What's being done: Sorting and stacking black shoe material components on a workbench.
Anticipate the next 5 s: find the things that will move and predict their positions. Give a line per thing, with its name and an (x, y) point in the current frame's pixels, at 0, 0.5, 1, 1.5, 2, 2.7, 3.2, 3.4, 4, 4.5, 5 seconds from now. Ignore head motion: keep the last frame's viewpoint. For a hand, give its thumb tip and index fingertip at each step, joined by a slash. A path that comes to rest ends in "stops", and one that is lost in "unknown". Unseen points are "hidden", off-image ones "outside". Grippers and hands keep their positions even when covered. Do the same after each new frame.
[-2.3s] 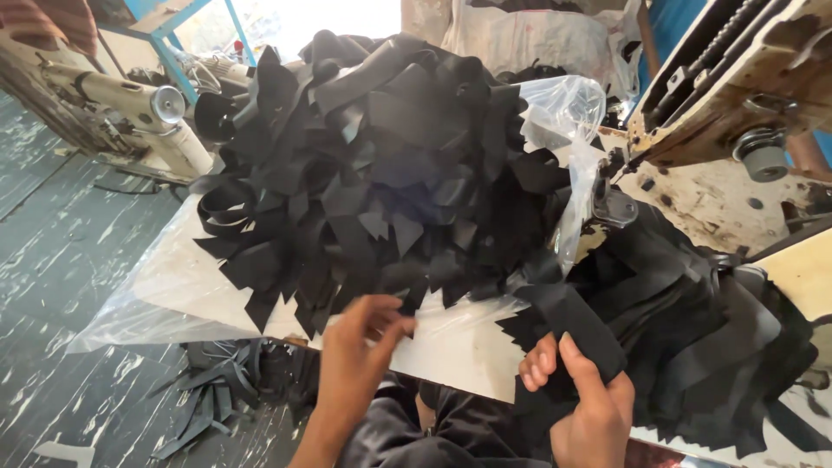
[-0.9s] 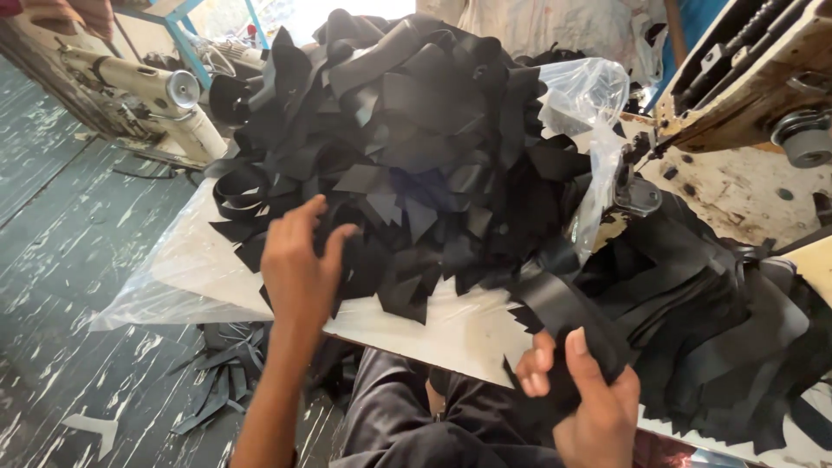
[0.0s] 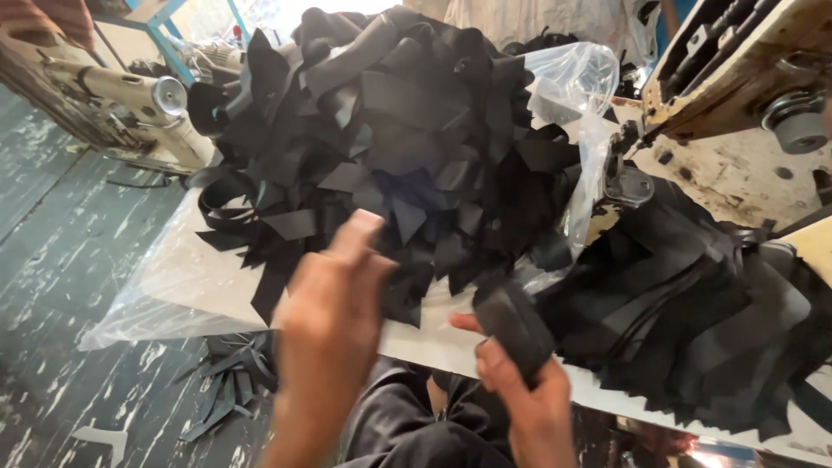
bundle of black strips: (516, 331) (582, 322) (633, 333) (589, 327) (506, 382) (605, 317) (597, 316) (597, 323) (523, 374) (591, 316) (524, 338)
left hand: (381, 260)/(368, 218) (390, 245)/(387, 223) (374, 225)/(393, 208) (366, 263)/(368, 248) (479, 383)/(487, 374) (391, 276)/(391, 247) (361, 236)/(371, 241) (398, 257)/(401, 250) (516, 387)/(524, 361) (390, 286)/(375, 252) (496, 404)/(501, 301)
right hand: (488, 355)/(469, 331) (623, 341)/(575, 340) (671, 364)/(610, 329) (569, 339)/(560, 309) (459, 421)/(448, 363) (635, 329)/(592, 327) (608, 334)/(591, 340) (589, 337)/(570, 325) (482, 397)/(477, 381) (584, 328)/(577, 325) (512, 361)/(505, 330)

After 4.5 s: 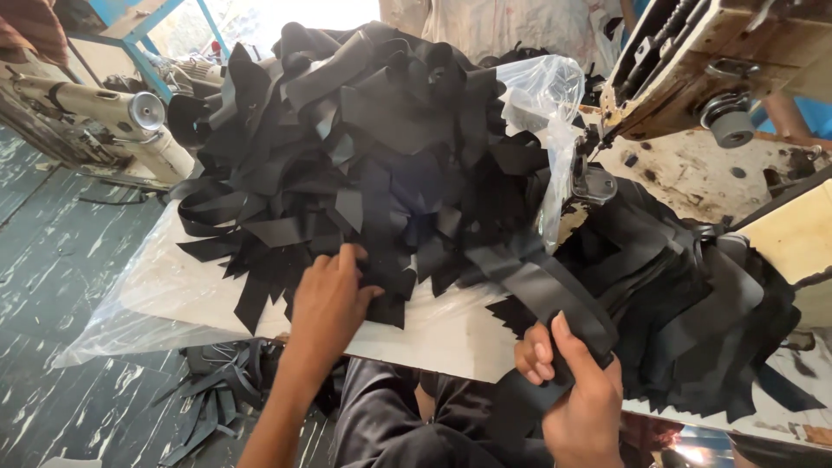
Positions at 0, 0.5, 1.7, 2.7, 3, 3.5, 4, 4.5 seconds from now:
bundle of black strips: (566, 312) (505, 337) (613, 330) (568, 315) (597, 324) (604, 319) (569, 318) (664, 311)
black strip: hidden hidden hidden (475, 259) (478, 190) (519, 321) (550, 291) hidden
left hand: (374, 292)/(359, 259) (479, 402)/(481, 301) (486, 210)/(484, 201) (463, 256)/(446, 253) (456, 164)/(460, 119) (497, 336)/(507, 292) (529, 372)/(571, 277) (461, 263)/(447, 215)
right hand: (560, 324)/(553, 322) (493, 361)/(487, 331) (604, 350)/(594, 335) (548, 322)/(524, 326) (580, 333)/(570, 314) (595, 331)/(578, 329) (595, 347)/(578, 355) (760, 368)/(663, 306)

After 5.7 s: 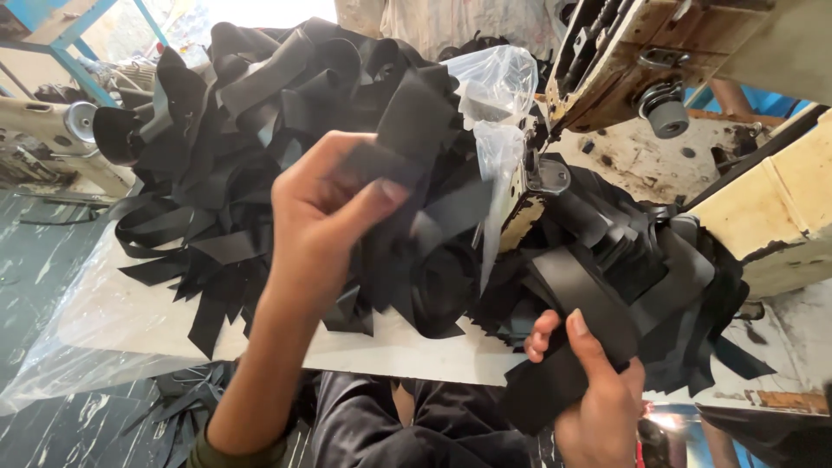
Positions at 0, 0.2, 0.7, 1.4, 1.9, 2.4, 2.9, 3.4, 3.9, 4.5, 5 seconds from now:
bundle of black strips: (585, 312) (561, 315) (535, 322) (529, 292) (493, 320) (565, 323) (543, 313) (521, 327) (556, 316) (556, 317) (529, 321)
black strip: (397, 162) (478, 301) (486, 296) (478, 324) hidden hidden hidden hidden hidden hidden hidden
pair of black strips: hidden hidden hidden hidden hidden hidden hidden hidden hidden (434, 292) (468, 320)
left hand: (400, 194)/(394, 151) (479, 306)/(494, 258) (478, 319)/(490, 292) (422, 396)/(467, 368) (476, 372)/(480, 289) (405, 285)/(387, 222) (417, 267)/(396, 207) (485, 400)/(483, 269) (409, 320)/(418, 304) (436, 289)/(433, 273) (463, 323)/(470, 296)
right hand: (577, 321)/(568, 312) (545, 334)/(526, 313) (520, 314)/(499, 324) (508, 289)/(522, 280) (489, 357)/(484, 330) (597, 364)/(571, 320) (537, 327)/(527, 315) (501, 346)/(493, 329) (556, 331)/(550, 330) (543, 330)/(535, 323) (542, 321)/(526, 305)

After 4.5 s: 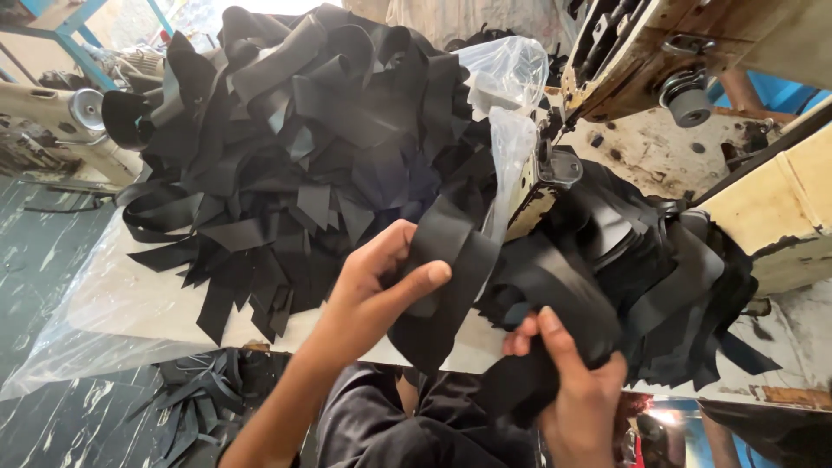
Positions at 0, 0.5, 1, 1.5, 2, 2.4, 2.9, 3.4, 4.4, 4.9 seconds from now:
bundle of black strips: (566, 306) (537, 310) (544, 307) (514, 322) (548, 324) (571, 383) (721, 266) (682, 260) stops
pair of black strips: (442, 279) (475, 308) (429, 269) hidden hidden hidden hidden hidden hidden hidden
left hand: (444, 276)/(441, 260) (471, 311)/(477, 284) (447, 287)/(441, 263) (493, 402)/(508, 286) (488, 349)/(479, 243) (536, 348)/(558, 323) (693, 179)/(727, 139) (416, 331)/(422, 305) (454, 250)/(461, 237) (452, 304)/(462, 247)
right hand: (549, 319)/(542, 313) (548, 311)/(531, 295) (527, 315)/(519, 298) (512, 355)/(510, 312) (533, 365)/(525, 359) (532, 447)/(525, 391) (679, 298)/(697, 280) (715, 317)/(752, 326) (481, 345)/(467, 336) (500, 309)/(469, 294)

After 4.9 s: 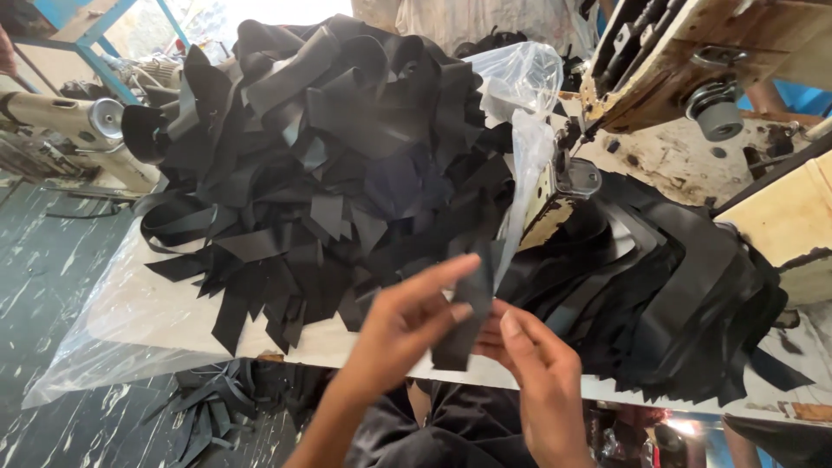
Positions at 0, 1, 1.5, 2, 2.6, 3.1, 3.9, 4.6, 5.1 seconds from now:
second bundle of black strips: (468, 306) (571, 318) (526, 321) (571, 315) (572, 330) (578, 338) (563, 328) (532, 331) (548, 299)
wide black strip: hidden hidden hidden hidden (467, 221) (480, 186) (429, 334) (503, 324) hidden
left hand: (463, 319)/(473, 262) (449, 262)/(448, 228) (461, 334)/(474, 270) (451, 249)/(431, 219) (443, 268)/(436, 250) (483, 209)/(485, 191) (414, 302)/(412, 288) (508, 389)/(509, 288) (389, 286)/(358, 210)
right hand: (511, 325)/(480, 308) (581, 341)/(552, 322) (554, 320)/(511, 328) (611, 338)/(583, 362) (597, 333)/(582, 366) (599, 342)/(574, 360) (572, 332)/(542, 325) (560, 330)/(528, 330) (561, 333)/(546, 336)

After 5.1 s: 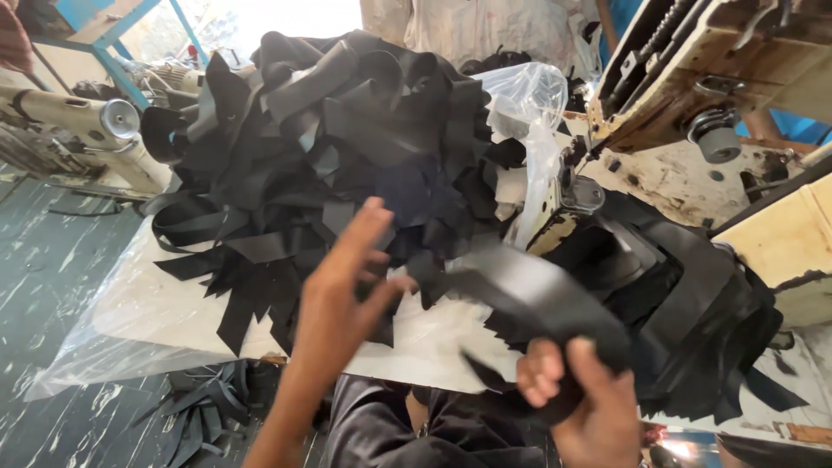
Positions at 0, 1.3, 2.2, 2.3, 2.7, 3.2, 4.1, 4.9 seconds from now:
second bundle of black strips: (566, 312) (519, 326) (563, 332) (559, 334) (558, 334) (556, 329) (553, 311) (563, 306)
left hand: (408, 290)/(383, 214) (463, 338)/(466, 280) (373, 193)/(372, 161) (370, 186)/(374, 156) (376, 182)/(388, 155) (413, 265)/(414, 259) (389, 244)/(370, 230) (369, 242)/(333, 237)
right hand: (578, 346)/(562, 348) (511, 329)/(510, 319) (550, 360)/(533, 347) (543, 362)/(527, 351) (541, 361)/(527, 356) (541, 351)/(531, 345) (528, 315)/(519, 304) (550, 321)/(534, 309)

